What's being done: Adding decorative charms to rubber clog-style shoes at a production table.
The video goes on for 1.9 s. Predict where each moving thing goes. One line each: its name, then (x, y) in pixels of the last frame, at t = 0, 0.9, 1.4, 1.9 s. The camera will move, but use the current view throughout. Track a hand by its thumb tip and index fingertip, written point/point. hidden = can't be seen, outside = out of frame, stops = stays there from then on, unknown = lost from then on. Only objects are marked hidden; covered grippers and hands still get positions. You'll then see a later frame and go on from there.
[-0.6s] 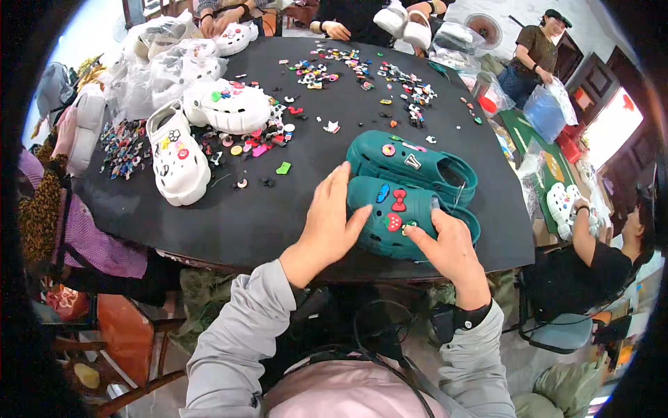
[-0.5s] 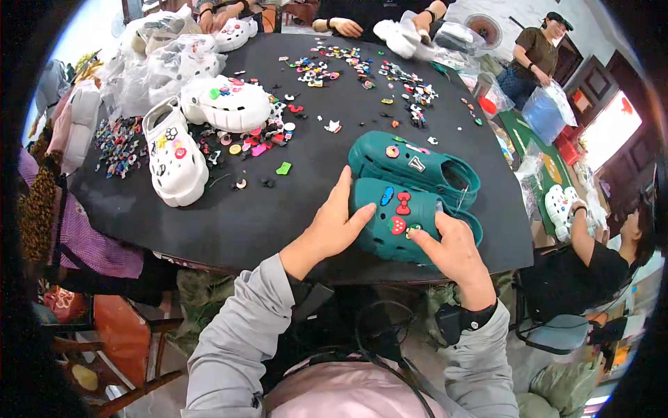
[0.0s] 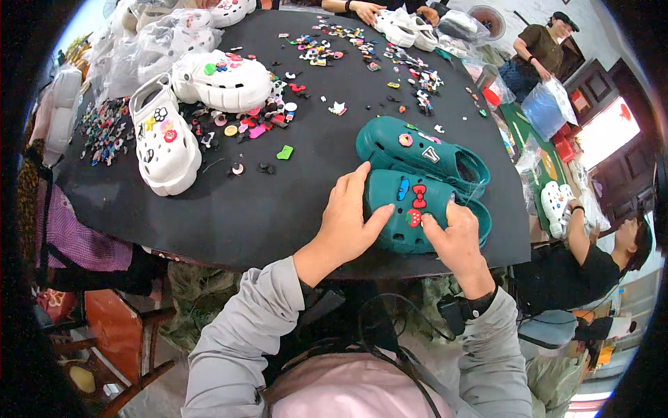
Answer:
teal clog with bow and strawberry charms: (423, 213) (418, 210) (426, 211) (409, 215)
left hand: (387, 210)/(361, 163) (427, 232)/(457, 209) (417, 221)/(428, 199) (354, 190)/(339, 163)
right hand: (429, 218)/(431, 203) (428, 245)/(447, 219) (422, 246)/(439, 224) (456, 227)/(473, 207)

